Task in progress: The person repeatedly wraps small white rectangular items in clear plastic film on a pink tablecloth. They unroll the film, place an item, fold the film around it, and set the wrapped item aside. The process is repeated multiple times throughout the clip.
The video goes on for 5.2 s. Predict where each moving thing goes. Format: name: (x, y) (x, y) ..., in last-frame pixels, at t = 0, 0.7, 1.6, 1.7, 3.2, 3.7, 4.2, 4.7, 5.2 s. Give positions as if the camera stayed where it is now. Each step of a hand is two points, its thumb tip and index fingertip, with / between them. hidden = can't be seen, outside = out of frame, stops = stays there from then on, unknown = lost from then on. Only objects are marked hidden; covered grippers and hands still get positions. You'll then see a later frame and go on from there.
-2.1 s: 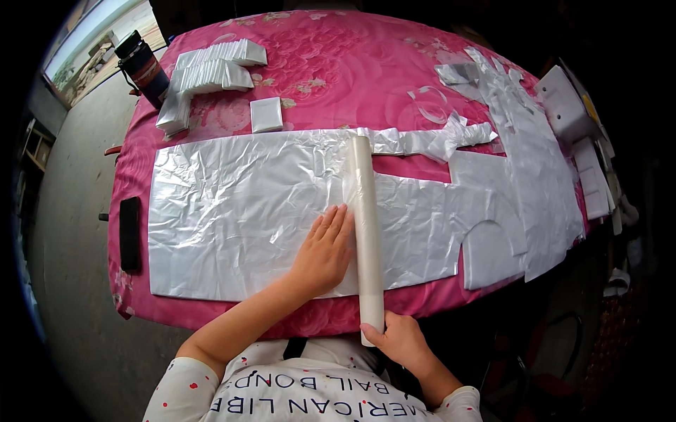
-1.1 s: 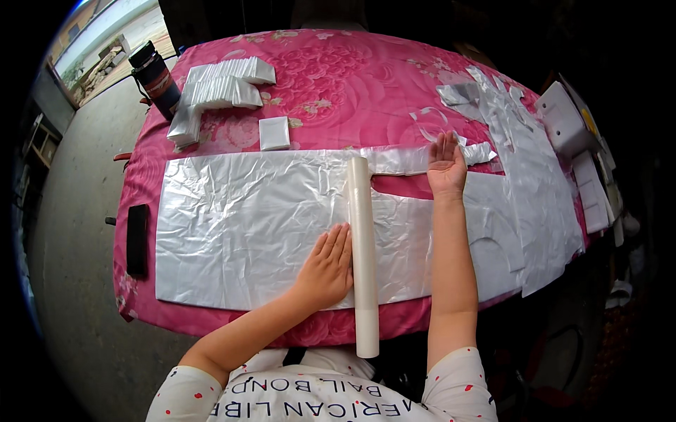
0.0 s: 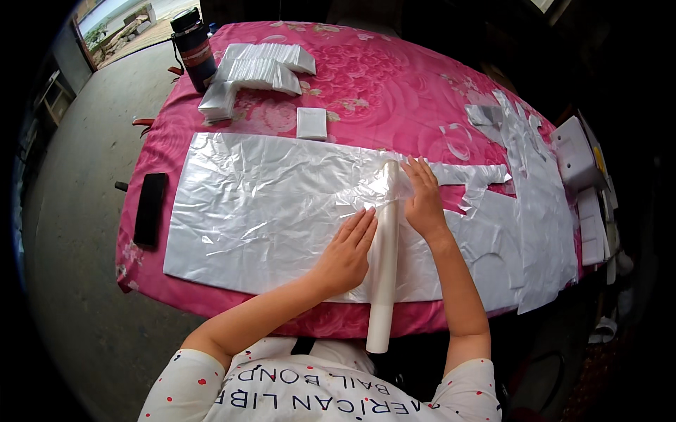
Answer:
white plastic tube: (387, 251) (383, 253) (240, 235) (236, 235) (273, 268) (267, 288) (269, 290) (267, 308) (304, 330)
clear plastic bag: (343, 206) (344, 211) (246, 221) (242, 221) (291, 247) (283, 269) (285, 269) (325, 247) (360, 236)
left hand: (363, 251)/(374, 219) (370, 185)/(371, 178) (179, 267)/(193, 257) (179, 274)/(192, 263) (244, 320)/(261, 320) (229, 335)/(256, 347) (230, 346)/(256, 348) (229, 358)/(253, 354) (232, 354)/(243, 335)
right hand: (414, 191)/(404, 166) (447, 216)/(469, 196) (267, 248)/(258, 217) (263, 249)/(254, 218) (319, 190)/(324, 183) (328, 206)/(328, 208) (331, 208)/(333, 216) (381, 183)/(382, 190) (404, 167)/(403, 172)

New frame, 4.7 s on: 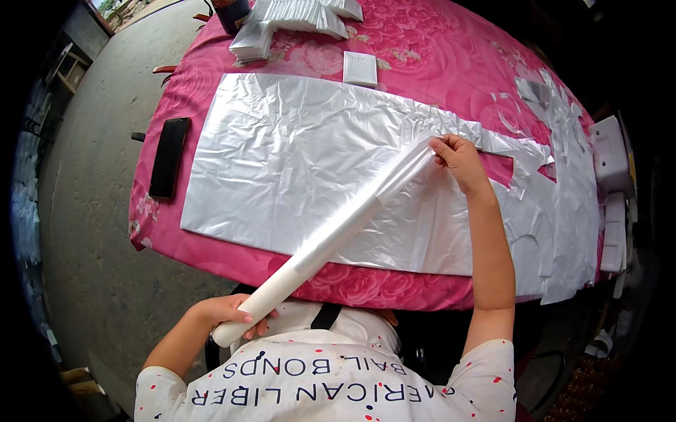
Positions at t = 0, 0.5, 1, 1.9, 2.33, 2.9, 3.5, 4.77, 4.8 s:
white plastic tube: (299, 269) (341, 297) (367, 214) (367, 214) (402, 195) (372, 225) (387, 139) stops
clear plastic bag: (365, 203) (402, 195) (373, 179) (365, 186) (358, 198) (362, 199) (359, 218) (367, 183) (366, 183)
left hand: (251, 322)/(275, 317) (254, 318)/(267, 296) (345, 277)/(357, 246) (358, 302)/(371, 251) (366, 303)/(374, 254) (349, 306)/(372, 270) (330, 302)/(349, 287) (361, 242)/(361, 196) (361, 245)/(360, 198)
right hand: (433, 141)/(433, 148) (457, 127)/(454, 132) (396, 113)/(409, 89) (428, 336)/(420, 325) (412, 210)/(417, 182) (382, 237)/(382, 208) (384, 230)/(367, 209) (373, 203)/(376, 211) (372, 204)/(376, 210)

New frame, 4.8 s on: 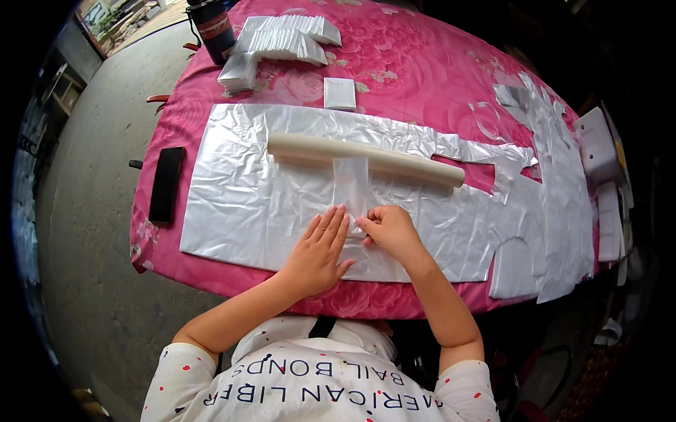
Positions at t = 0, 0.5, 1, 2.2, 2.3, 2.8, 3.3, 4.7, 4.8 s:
white plastic tube: (369, 158) (369, 158) (369, 158) (369, 158) (369, 158) (369, 158) (369, 158) (371, 163) (381, 170)
clear plastic bag: (351, 202) (351, 199) (353, 204) (350, 208) (351, 210) (355, 224) (324, 229) (351, 92) (351, 92)
left hand: (350, 260)/(346, 216) (348, 247)/(346, 209) (336, 228)/(347, 208) (341, 222)/(319, 178) (339, 221)/(321, 174) (368, 248)/(351, 190) (276, 311)/(286, 310) (318, 262)/(321, 232) (334, 260)/(337, 223)
right hand: (358, 220)/(363, 227) (360, 233)/(359, 205) (378, 215)/(360, 196) (358, 219)/(365, 223) (358, 220)/(366, 224) (365, 233)/(376, 226) (287, 258)/(295, 212) (430, 200)/(437, 172) (427, 220)/(438, 194)

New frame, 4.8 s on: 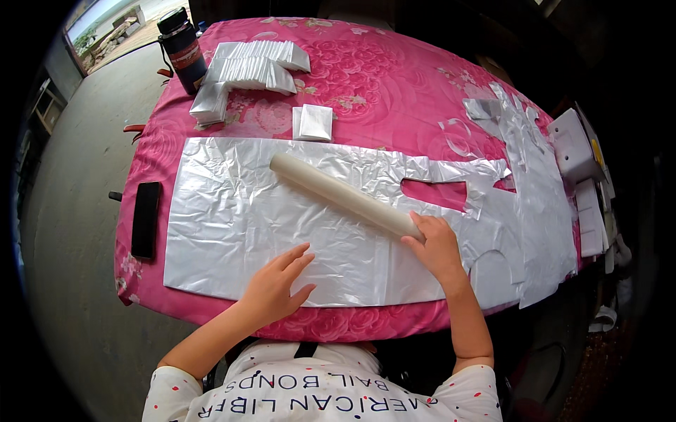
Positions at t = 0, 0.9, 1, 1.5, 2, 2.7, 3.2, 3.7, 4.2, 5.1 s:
white plastic tube: (351, 197) (383, 244) (383, 244) (389, 246) (382, 249) (386, 255) stops
clear plastic bag: hidden (490, 247) (491, 248) (374, 264) (310, 221) (335, 224) (339, 214) (344, 211) (334, 214) (336, 216)
left hand: (310, 289)/(310, 255) (385, 299)/(397, 257) (385, 299)/(398, 257) (349, 260)/(352, 259) (205, 237)/(205, 227) (369, 267)/(371, 232) (370, 266)/(369, 232) unknown
right hand: (400, 243)/(408, 217) (510, 257)/(513, 252) (508, 256)/(511, 254) (365, 322)/(371, 303) (370, 329)/(388, 323) (375, 332)/(386, 328) (402, 161)/(388, 168) (530, 149)/(523, 134) (219, 230)/(214, 205) (448, 232)/(456, 208)

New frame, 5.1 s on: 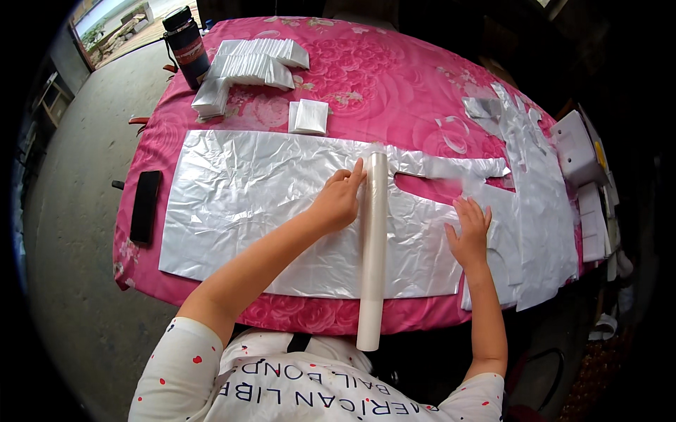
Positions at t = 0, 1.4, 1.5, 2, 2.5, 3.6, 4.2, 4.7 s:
white plastic tube: (374, 247) (182, 221) (180, 225) (255, 214) (266, 235) (267, 286) (291, 319) (302, 247)
clear plastic bag: (330, 209) (186, 185) (183, 181) (265, 182) (274, 203) (279, 263) (359, 230) (334, 222)
left hand: (349, 194)/(357, 161) (203, 304)/(173, 273) (204, 307)/(181, 277) (237, 304)/(262, 287) (242, 316)/(287, 302) (239, 324)/(257, 329) (229, 341)/(237, 321) (304, 303)/(320, 274)
right hand: (443, 228)/(451, 204) (168, 236)/(161, 215) (176, 229)/(170, 191) (244, 187)/(258, 168) (260, 212)/(266, 192) (320, 205)/(322, 212) (389, 159)/(390, 163) (353, 162)/(356, 165)

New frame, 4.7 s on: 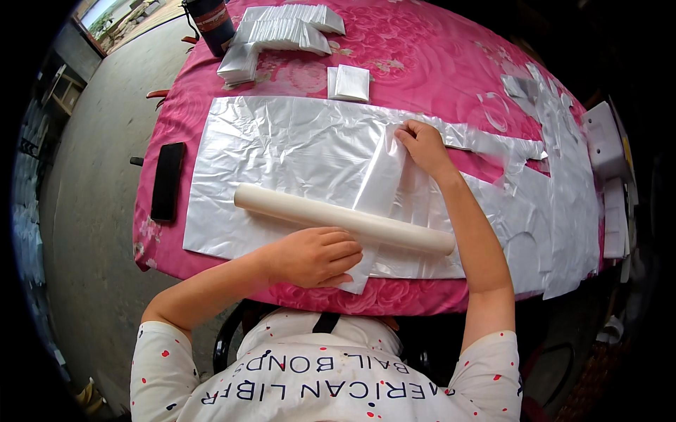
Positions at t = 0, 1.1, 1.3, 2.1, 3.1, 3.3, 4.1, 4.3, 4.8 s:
white plastic tube: (345, 222) (410, 182) (377, 249) (375, 144) stops
clear plastic bag: (375, 195) (365, 217) (364, 211) (362, 222) (368, 190) (365, 193) (371, 202) (365, 228) (369, 221)
left hand: (345, 282)/(363, 252) (358, 316)/(384, 285) (359, 316)/(383, 291) (341, 309)/(353, 300) (364, 258)/(365, 212) (364, 262)/(362, 215) (352, 242)/(367, 225) (341, 267)/(365, 244) (345, 252)/(361, 231)
right hand: (398, 133)/(400, 136) (454, 230)/(452, 200) (419, 255)/(405, 233) (378, 261)/(360, 247) (377, 214)/(379, 223) (373, 220)/(382, 209) (386, 222)/(372, 208) (378, 250)/(370, 239) (384, 242)/(380, 233)

